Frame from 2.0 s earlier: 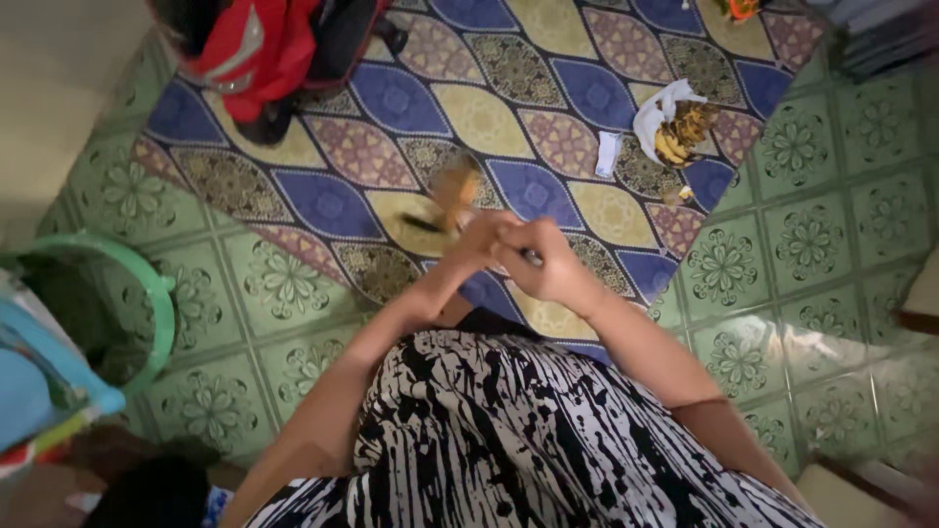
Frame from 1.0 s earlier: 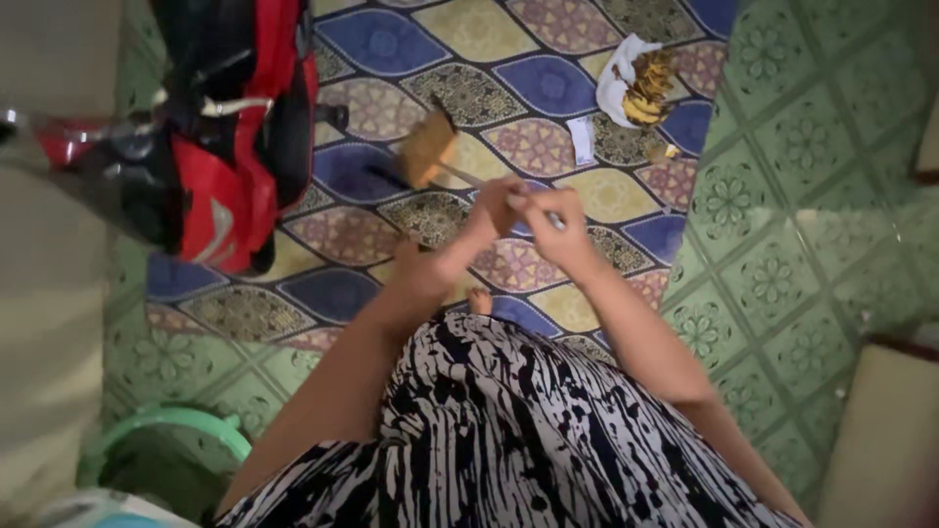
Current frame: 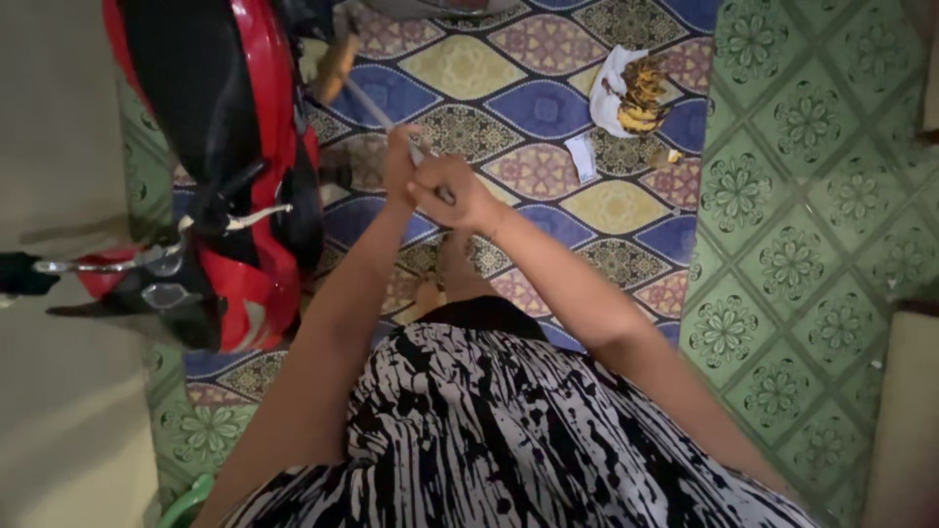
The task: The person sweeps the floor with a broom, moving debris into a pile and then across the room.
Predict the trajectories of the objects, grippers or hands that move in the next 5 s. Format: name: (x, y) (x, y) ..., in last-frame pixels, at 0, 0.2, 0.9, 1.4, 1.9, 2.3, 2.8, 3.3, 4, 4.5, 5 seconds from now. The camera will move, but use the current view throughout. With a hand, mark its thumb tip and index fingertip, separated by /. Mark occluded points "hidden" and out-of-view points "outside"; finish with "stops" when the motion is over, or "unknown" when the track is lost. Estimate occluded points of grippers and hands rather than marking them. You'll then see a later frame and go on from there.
broom with orange head and grey handle: (379, 116) (426, 105) (522, 3) (607, 81) (606, 16) (584, 169) (554, 164) (628, 353) (619, 522) (738, 498) (775, 419)
left hand: (426, 139)/(419, 128) (474, 146)/(470, 147) (558, 83)/(562, 75) (626, 186)/(645, 181) (585, 93)/(588, 83) (576, 249)/(571, 239) (539, 239)/(526, 229) (592, 372)/(584, 364) (557, 477)/(563, 483) (664, 474)/(663, 476) (696, 430)/(705, 432)
right hand: (416, 183)/(428, 194) (452, 170)/(463, 183) (591, 54)/(590, 70) (652, 136)/(660, 170) (595, 70)/(592, 90) (584, 208)/(578, 220) (559, 297)/(563, 321) (586, 405)/(593, 418) outside outside outside

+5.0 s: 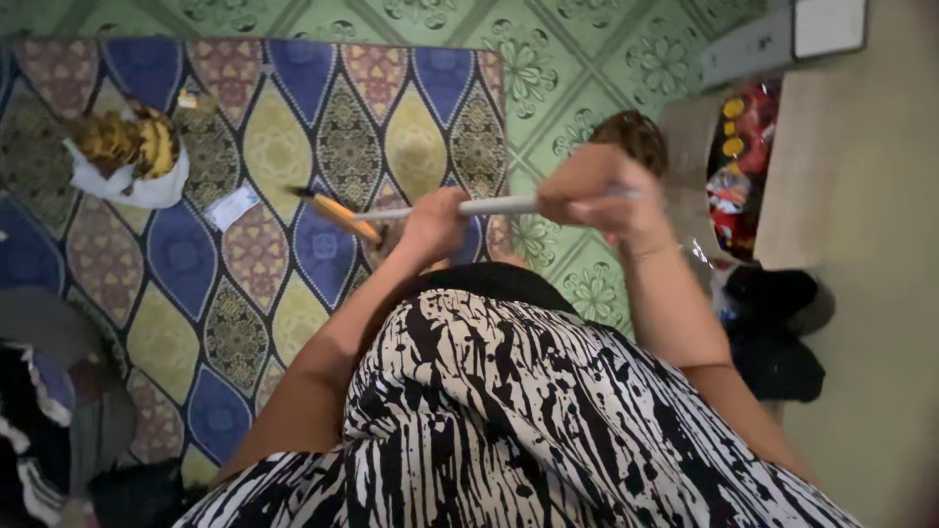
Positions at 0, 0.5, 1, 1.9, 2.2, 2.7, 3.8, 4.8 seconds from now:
broom with orange head and grey handle: (403, 214) (443, 97) outside outside outside outside outside outside
left hand: (466, 214)/(468, 203) (467, 118)/(480, 127) (470, 40)/(467, 11) outside outside (636, 9)/outside outside outside
right hand: (577, 218)/(577, 218) (461, 191)/(479, 188) (585, 16)/(613, 13) outside outside outside outside outside

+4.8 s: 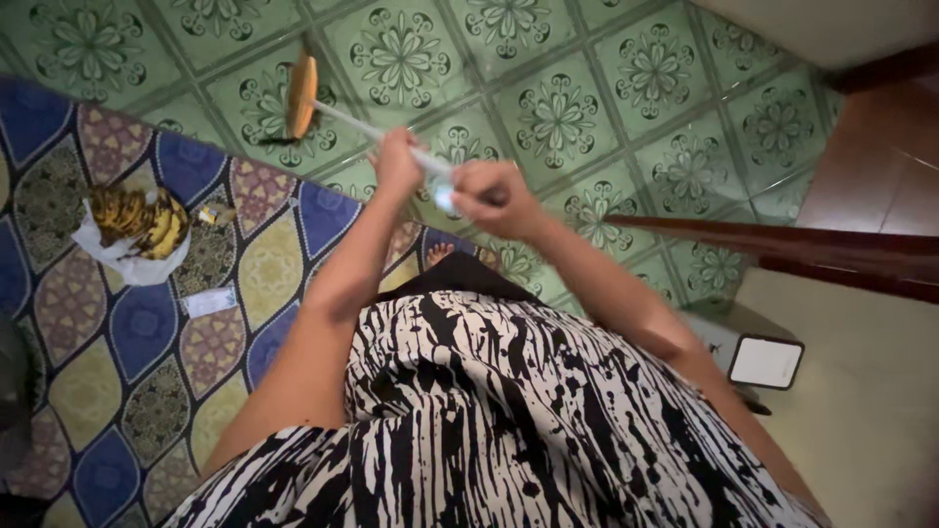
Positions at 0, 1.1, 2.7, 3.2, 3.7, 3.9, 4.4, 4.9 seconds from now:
broom with orange head and grey handle: (368, 129) outside outside outside outside outside outside outside
left hand: (428, 144)/(418, 144) (522, 20)/outside outside outside outside outside (732, 29)/(750, 15) outside
right hand: (460, 198)/(475, 206) (617, 21)/(648, 40) unknown

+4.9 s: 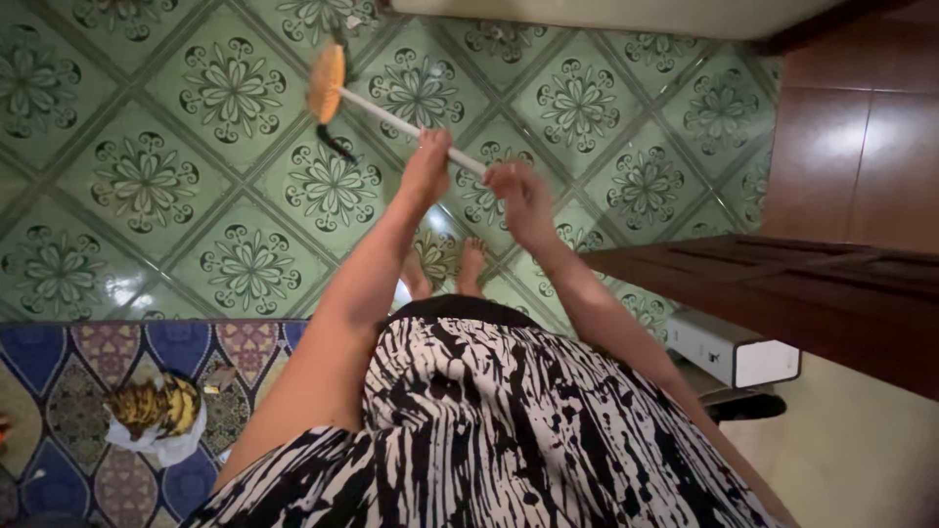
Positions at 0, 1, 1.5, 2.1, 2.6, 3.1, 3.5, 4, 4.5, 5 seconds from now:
broom with orange head and grey handle: (401, 123) (329, 72) (488, 137) (315, 24) (447, 140) (578, 137) (577, 59) (657, 56) (574, 53) (579, 100)
left hand: (448, 162)/(456, 148) (389, 114)/(389, 99) (519, 198)/(529, 179) (379, 76)/(377, 71) (483, 188)/(495, 175) (613, 174)/(630, 165) (616, 101)/(630, 90) (692, 115)/(715, 96) (610, 99)/(628, 78) (644, 131)/(652, 123)
right hand: (513, 175)/(498, 189) (435, 121)/(421, 139) (566, 230)/(551, 242) (416, 104)/(400, 127) (534, 193)/(522, 204) (731, 201)/(699, 213) (715, 97)/(696, 116) (911, 121)/(867, 151) (766, 76)/(742, 104) (792, 87)/(770, 119)

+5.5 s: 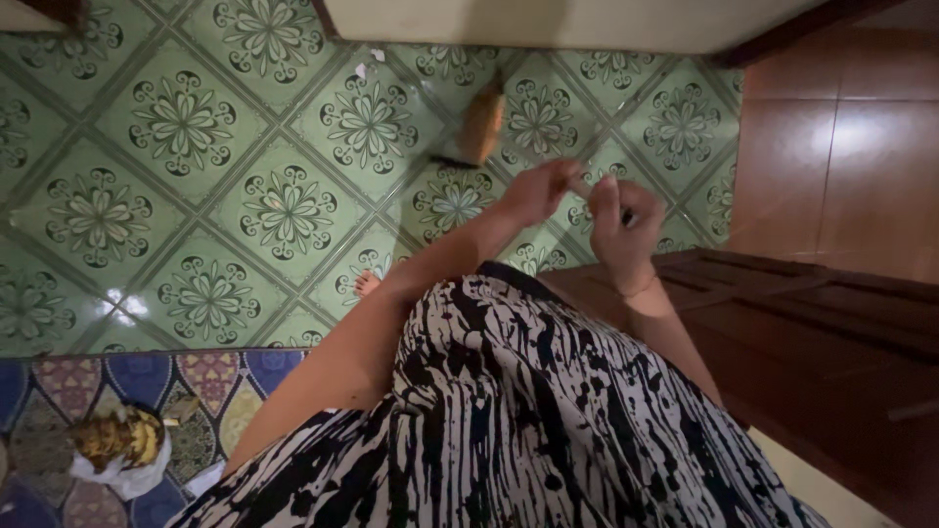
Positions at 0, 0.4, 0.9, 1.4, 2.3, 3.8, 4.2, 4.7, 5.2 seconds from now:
broom with orange head and grey handle: (516, 154) (510, 167) (478, 132) (562, 150) (618, 93) (492, 158) (429, 177) (572, 172) (373, 312)
left hand: (569, 186)/(579, 170) (574, 200)/(580, 191) (540, 162)/(550, 151) (598, 198)/(617, 182) (654, 123)/(666, 109) (578, 208)/(582, 199) (505, 202)/(510, 197) (585, 224)/(596, 212) (450, 309)/(450, 295)
right hand: (610, 182)/(597, 215) (680, 215)/(650, 234) (604, 153)/(591, 191) (707, 228)/(675, 241) (752, 100)/(718, 134) (711, 233)/(679, 257) (566, 183)/(565, 212) (597, 261)/(623, 283) (479, 353)/(484, 369)

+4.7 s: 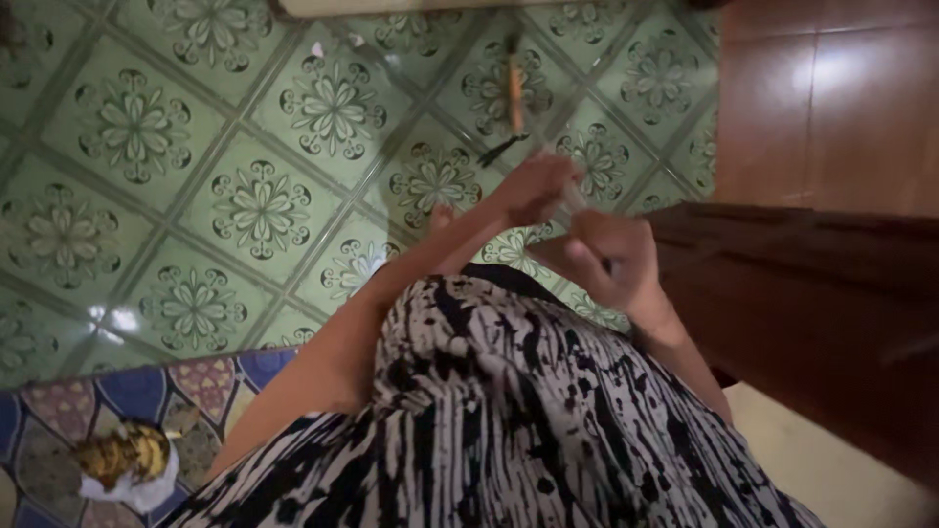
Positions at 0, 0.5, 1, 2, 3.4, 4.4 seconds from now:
broom with orange head and grey handle: (538, 144) (346, 311) (427, 306) (484, 426) (466, 307) (601, 195)
left hand: (561, 195)/(571, 182) (430, 297)/(428, 283) (457, 320)/(458, 304) (512, 388)/(519, 378) (513, 328)/(505, 289) (523, 195)/(507, 155)
right hand: (567, 240)/(596, 260) (458, 344)/(465, 359) (413, 443)/(427, 441) outside (506, 388)/(522, 393) (577, 302)/(594, 300)

